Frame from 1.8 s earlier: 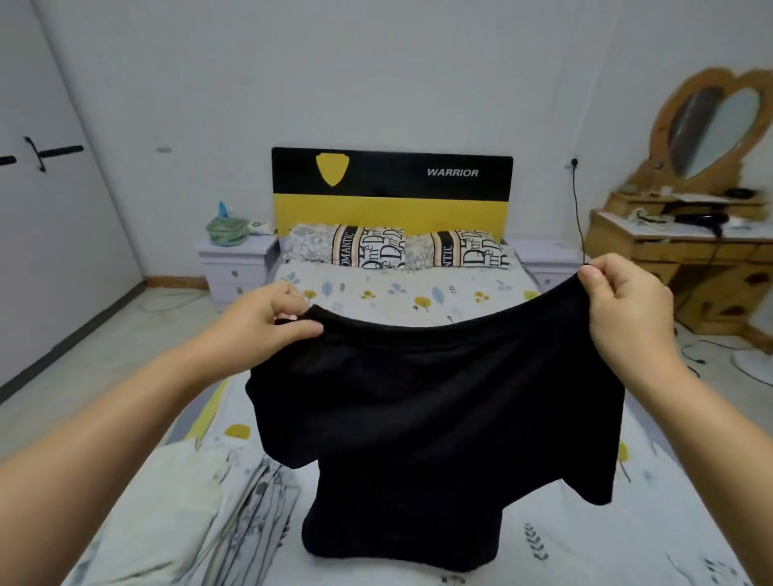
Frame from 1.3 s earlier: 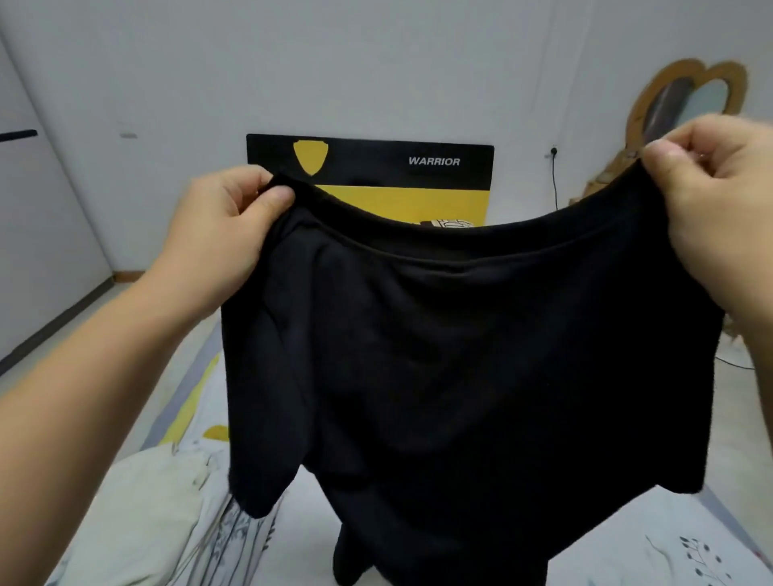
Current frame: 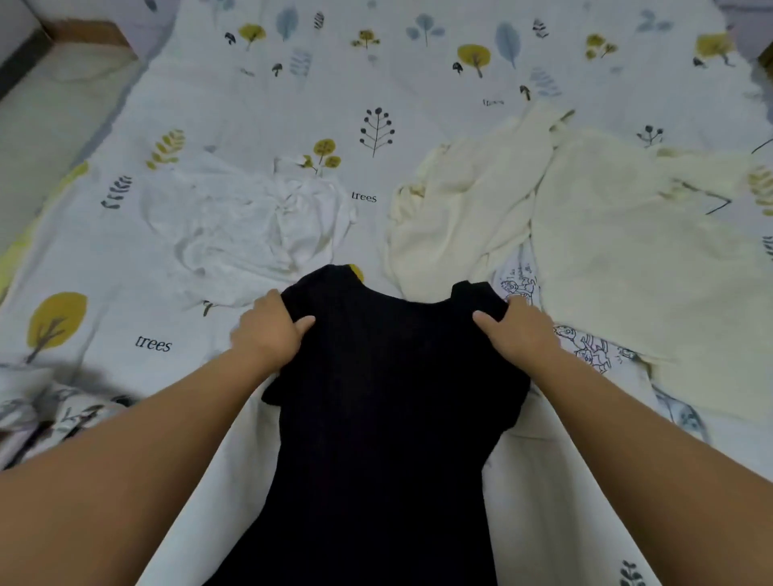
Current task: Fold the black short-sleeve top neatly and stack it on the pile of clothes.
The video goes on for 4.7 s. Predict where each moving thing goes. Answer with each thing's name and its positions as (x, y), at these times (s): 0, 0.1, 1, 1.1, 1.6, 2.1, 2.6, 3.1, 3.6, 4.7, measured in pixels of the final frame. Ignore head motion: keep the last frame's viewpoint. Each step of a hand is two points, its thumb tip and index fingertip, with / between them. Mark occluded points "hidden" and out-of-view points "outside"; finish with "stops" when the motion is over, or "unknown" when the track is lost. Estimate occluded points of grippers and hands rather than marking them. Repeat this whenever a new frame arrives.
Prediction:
black short-sleeve top: (386, 465) (385, 462) (387, 448) (388, 447) (383, 432) (395, 429) (383, 408) (380, 400) (386, 405) (369, 496)
left hand: (309, 315)/(276, 304) (301, 332)/(276, 331) (269, 315)/(265, 318) (257, 308)/(250, 311) (383, 351)/(390, 361) (346, 303)/(340, 295) (340, 315)/(321, 279) (439, 342)/(442, 323) (413, 315)/(390, 306) (263, 516)/(255, 474)
right hand: (474, 312)/(506, 305) (474, 328)/(498, 321) (531, 346)/(538, 348) (534, 349)/(547, 349) (443, 323)/(441, 303) (469, 317)/(487, 302) (444, 320)/(475, 285) (442, 343)/(447, 333) (430, 356)/(423, 339) (456, 567)/(486, 513)

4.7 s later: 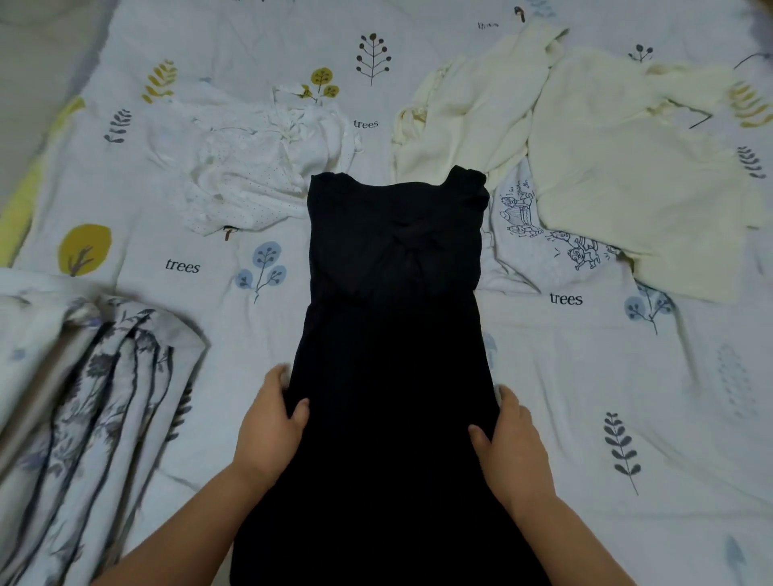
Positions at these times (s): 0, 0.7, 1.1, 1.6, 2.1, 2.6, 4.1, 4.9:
black short-sleeve top: (394, 381) (392, 406) (387, 407) (392, 394) (390, 381) (398, 321) (397, 348) (396, 363)
left hand: (304, 399)/(291, 369) (293, 578)/(298, 574) (340, 573)/(346, 583) (278, 543)/(363, 511) (338, 533)/(373, 529) (357, 354)/(357, 353) (319, 369)/(319, 385) (358, 472)/(366, 401)
right hand: (473, 423)/(495, 383) (500, 574)/(485, 549) (398, 580)/(397, 526) outside/(431, 525) (455, 549)/(428, 543) (437, 359)/(436, 354) (452, 392)/(457, 364) (441, 438)/(442, 373)

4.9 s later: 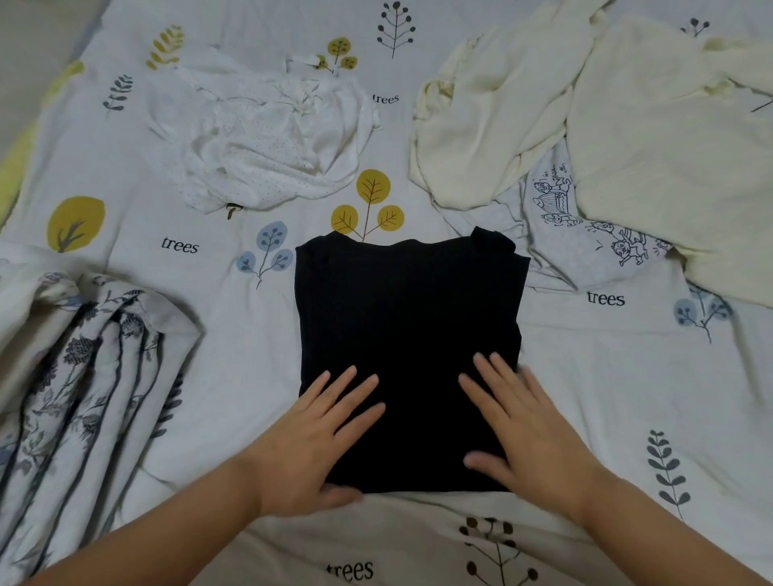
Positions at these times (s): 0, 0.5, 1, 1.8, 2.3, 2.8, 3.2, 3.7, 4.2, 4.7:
black short-sleeve top: (411, 362) (408, 323) (405, 280) (403, 282) (375, 299) hidden hidden outside outside outside
left hand: (364, 485)/(376, 404) (323, 390)/(348, 390) (329, 208)/(300, 186) (357, 275)/(312, 243) (334, 291)/(313, 261) outside unknown
right hand: (460, 451)/(463, 376) (492, 417)/(477, 405) (493, 239)/(529, 224) (460, 280)/(505, 275) (447, 288)/(464, 281) (100, 143)/(122, 108) outside outside outside outside

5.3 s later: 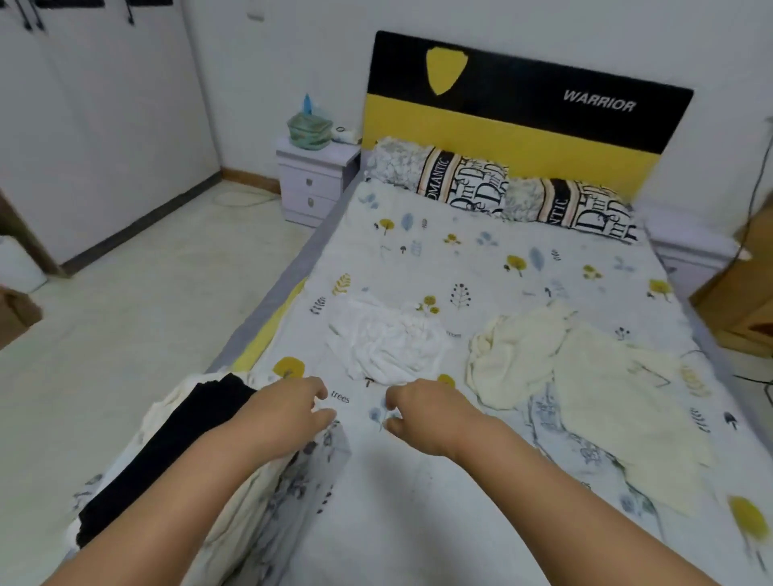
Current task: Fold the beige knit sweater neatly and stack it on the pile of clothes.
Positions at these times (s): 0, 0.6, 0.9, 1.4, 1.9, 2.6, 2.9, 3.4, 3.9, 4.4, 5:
beige knit lace-up sweater: (628, 405) (628, 405) (628, 405) (628, 405) (604, 407) (672, 396) (741, 368) outside outside outside outside
left hand: (337, 403)/(330, 387) (606, 426)/(580, 408) (645, 433)/(624, 420) (631, 419)/(624, 403) (608, 428)/(605, 420) (661, 352)/(677, 353) outside outside outside outside outside
right hand: (382, 412)/(390, 400) (702, 468)/(687, 451) (743, 483)/(726, 470) (698, 453)/(699, 431) (645, 442)/(647, 438) (743, 403)/(740, 378) outside outside outside outside outside

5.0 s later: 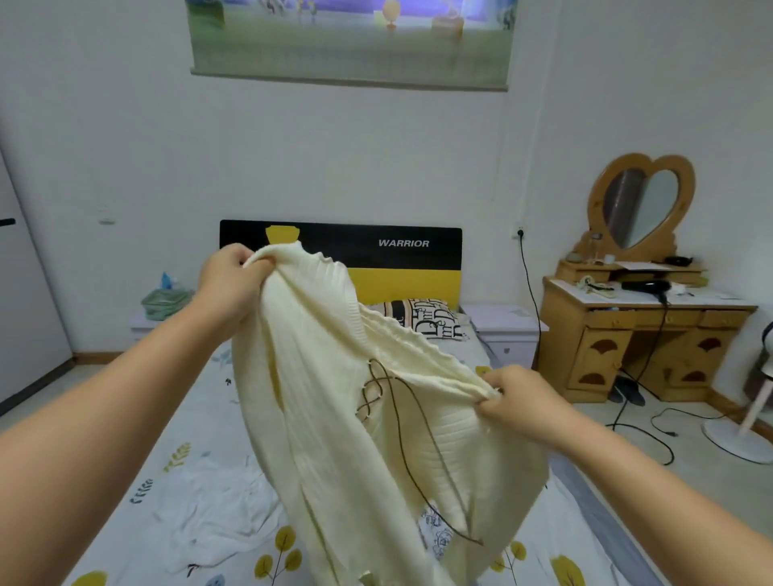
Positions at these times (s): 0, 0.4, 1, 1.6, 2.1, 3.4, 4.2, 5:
beige knit lace-up sweater: (380, 435) (377, 471) (400, 500) (401, 563) outside outside outside outside
left hand: (267, 258)/(266, 267) (247, 299)/(262, 302) (257, 405)/(268, 393) (270, 412)/(260, 438) (187, 486)/(172, 508) (290, 515)/(283, 528) (256, 564)/(251, 552) (272, 578)/(281, 567)
right hand: (482, 403)/(481, 413) (508, 442)/(488, 421) (534, 359)/(516, 364) (521, 417)/(512, 428) (511, 461)/(501, 468) (406, 514)/(402, 519) (429, 529)/(427, 514) outside

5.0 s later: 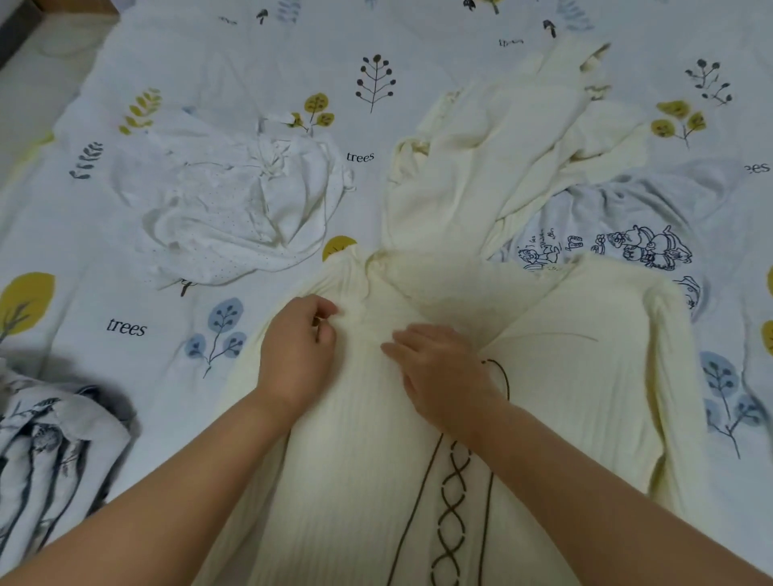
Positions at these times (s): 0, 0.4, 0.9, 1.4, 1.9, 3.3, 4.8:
beige knit lace-up sweater: (453, 459) (450, 463) (452, 499) (446, 520) (456, 558) (456, 488) (469, 526)
left hand: (318, 324)/(334, 308) (374, 331)/(370, 290) (310, 389)/(304, 360) (257, 388)/(213, 411) (367, 417)/(391, 412) (302, 240)/(315, 245) (484, 518)/(467, 457)
right hand: (413, 378)/(392, 354) (457, 381)/(468, 360) (550, 343)/(540, 350) (469, 440)/(481, 387) (427, 504)/(441, 454) (542, 513)/(573, 567) outside/(584, 556)

